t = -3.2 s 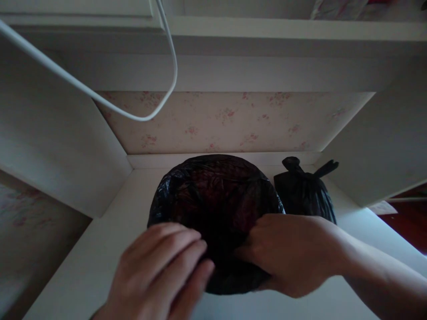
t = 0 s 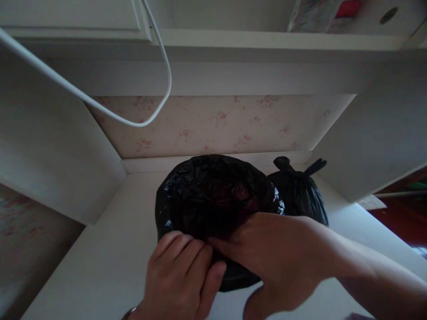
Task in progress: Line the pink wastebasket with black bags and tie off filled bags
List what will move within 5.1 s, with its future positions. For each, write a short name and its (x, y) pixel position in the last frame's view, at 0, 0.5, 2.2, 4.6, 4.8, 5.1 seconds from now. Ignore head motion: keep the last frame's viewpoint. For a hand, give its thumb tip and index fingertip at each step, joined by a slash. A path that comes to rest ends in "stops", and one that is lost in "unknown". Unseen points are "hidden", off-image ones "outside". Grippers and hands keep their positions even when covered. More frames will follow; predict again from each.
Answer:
left hand: (212, 260)/(212, 256) (177, 225)/(176, 244) unknown
right hand: outside/(217, 249) (262, 281)/(240, 245) unknown

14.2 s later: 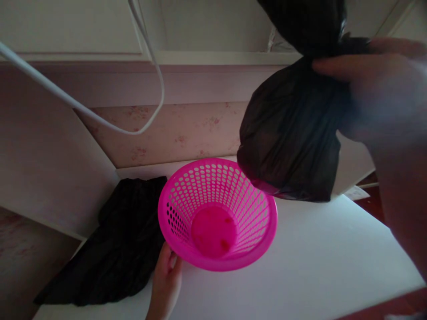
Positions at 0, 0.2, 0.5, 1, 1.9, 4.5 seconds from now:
filled black trash bag: hidden hidden (214, 178) (210, 212) (214, 219) (221, 228)
left hand: (186, 251)/(181, 241) (182, 251)/(179, 244) (179, 252)/(177, 245) (160, 243)/(159, 240) (200, 196)/(217, 192) (155, 216)/(157, 220)

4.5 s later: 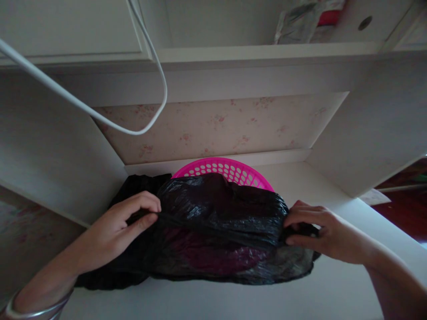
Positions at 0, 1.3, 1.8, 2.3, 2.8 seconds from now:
filled black trash bag: (222, 227) (222, 210) (221, 208) (221, 219) (223, 225)
left hand: (157, 212)/(159, 215) (178, 192)/(173, 192) (160, 212)/(166, 216) (134, 261)/(142, 265) (174, 259)/(172, 274)
right hand: (285, 236)/(284, 232) (255, 195)/(254, 199) (275, 251)/(259, 239) (292, 282)/(275, 273) (298, 285)/(283, 282)

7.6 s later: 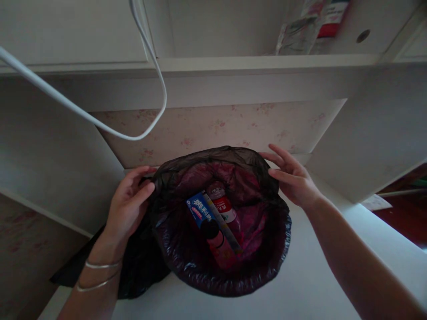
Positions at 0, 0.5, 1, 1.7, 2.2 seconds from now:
pink plastic wastebasket: (223, 231) (223, 231) (223, 231) (232, 246) (230, 212)
filled black trash bag: (222, 222) (226, 228) (220, 219) (216, 208) (225, 178)
left hand: (157, 183)/(151, 169) (160, 247)/(166, 233) (81, 242)/(105, 219) (173, 242)/(175, 215) (192, 188)/(186, 170)
right hand: (269, 171)/(268, 149) (295, 211)/(290, 198) (320, 216)/(319, 185) (268, 202)/(260, 187) (254, 170)/(254, 161)

